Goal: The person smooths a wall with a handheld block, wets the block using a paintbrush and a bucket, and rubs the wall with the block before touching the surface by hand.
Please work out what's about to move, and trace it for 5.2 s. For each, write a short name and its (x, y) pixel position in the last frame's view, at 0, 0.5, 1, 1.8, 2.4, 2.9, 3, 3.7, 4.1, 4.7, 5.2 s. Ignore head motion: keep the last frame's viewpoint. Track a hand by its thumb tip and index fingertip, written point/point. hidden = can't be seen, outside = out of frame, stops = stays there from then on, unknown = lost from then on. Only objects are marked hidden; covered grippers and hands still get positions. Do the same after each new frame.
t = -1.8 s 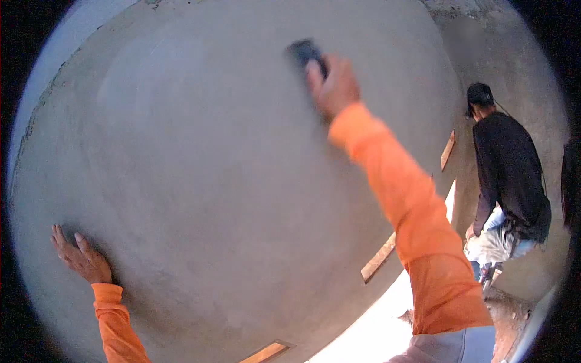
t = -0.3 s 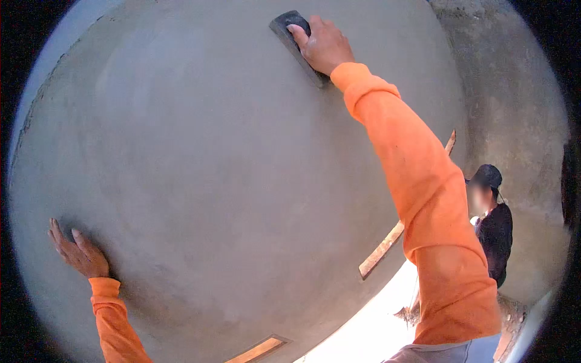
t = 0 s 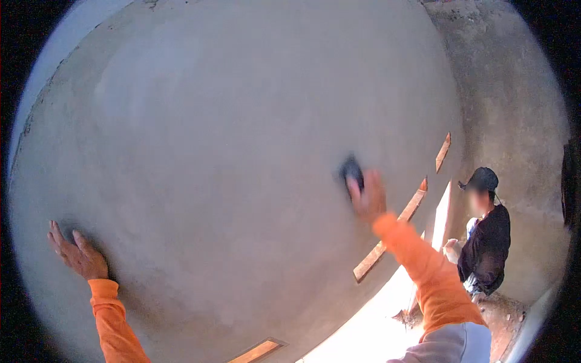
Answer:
dark handheld smoothing block: (354, 181) (372, 85) (345, 87) outside (205, 76) (121, 104) outside (249, 65) (263, 21) (146, 175) (345, 28)
left hand: (74, 229)/(55, 217) (47, 232)/(31, 220) unknown
right hand: (344, 179)/(357, 171) (362, 62)/(374, 71) (324, 58)/(339, 66) outside (189, 36)/(226, 28) (119, 66)/(152, 43) outside (223, 27)/(255, 21) (234, 6)/(266, 11) (133, 154)/(160, 131) outside/(362, 12)

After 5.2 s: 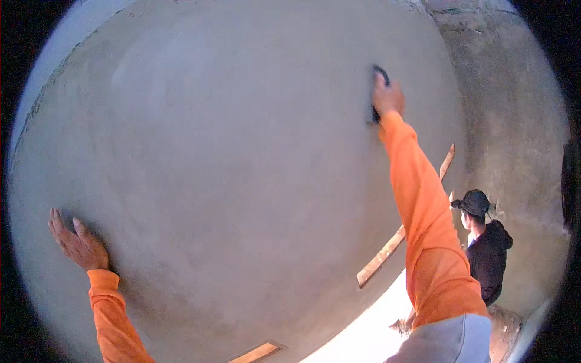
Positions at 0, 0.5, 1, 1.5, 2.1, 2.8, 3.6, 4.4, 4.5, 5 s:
dark handheld smoothing block: (379, 93) (267, 100) (337, 213) (389, 197) (400, 205) (402, 166) (395, 202) (368, 173) (373, 186) (332, 201)
right hand: (380, 72)/(391, 80) (268, 92)/(276, 77) (345, 194)/(354, 191) (387, 190)/(393, 192) (402, 195)/(405, 199) (403, 161)/(409, 162) (395, 196)/(399, 199) (368, 168)/(376, 170) (372, 176)/(379, 179) (333, 197)/(342, 194)

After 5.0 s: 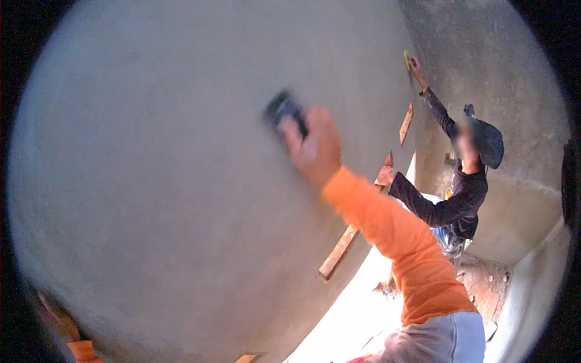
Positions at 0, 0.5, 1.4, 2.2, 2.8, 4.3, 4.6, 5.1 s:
dark handheld smoothing block: (290, 125) (297, 109) (312, 14) (289, 39) (322, 7) (328, 27) (256, 119) (328, 107)
right hand: (291, 114)/(307, 111) (303, 93)/(316, 94) (314, 1)/(325, 6) (292, 17)/(308, 17) outside (334, 23)/(338, 29) (268, 97)/(285, 92) (324, 92)/(336, 95)

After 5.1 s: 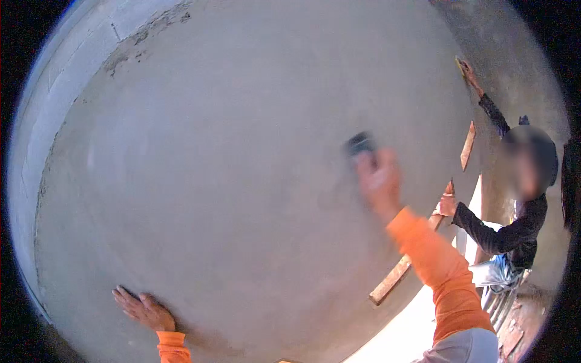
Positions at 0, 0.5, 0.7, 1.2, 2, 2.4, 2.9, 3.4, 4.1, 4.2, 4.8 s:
dark handheld smoothing block: (365, 162) (345, 134) (317, 48) (306, 32) (302, 26) (342, 151) (333, 91) (342, 97) (329, 99) (301, 116) (285, 136)
left hand: (140, 294)/(119, 285) (138, 292)/(115, 283) (140, 294)/(118, 284) (133, 288)/(113, 279) (142, 283)/(121, 273) (150, 283)/(128, 275) (151, 289)/(129, 280) (147, 286)/(125, 276) (150, 285)/(128, 274) (151, 285)/(128, 276) (146, 290)/(124, 280)
right hand: (359, 149)/(373, 148) (341, 108)/(355, 102) (315, 34)/(331, 34) (291, 13)/(313, 13) (295, 11)/(313, 8) (343, 133)/(355, 128) (325, 71)/(342, 68) (336, 85)/(352, 81) (319, 100)/(335, 92) (300, 115)/(316, 104) (287, 139)/(304, 128)

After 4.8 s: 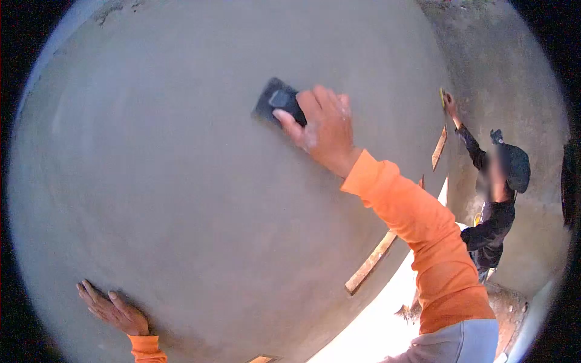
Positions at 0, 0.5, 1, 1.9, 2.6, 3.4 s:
dark handheld smoothing block: (287, 111) (306, 116) (303, 119) (409, 112) (396, 90) (430, 348)
left hand: (109, 291)/(83, 279) (108, 294)/(83, 279) (103, 295)/(78, 277) (105, 291)/(80, 280) (110, 291)/(81, 282) (319, 130)/(304, 84)
right hand: (289, 114)/(309, 104) (295, 126)/(315, 119) (292, 122)/(311, 114) (411, 94)/(415, 103) (398, 70)/(404, 78) (434, 329)/(437, 329)

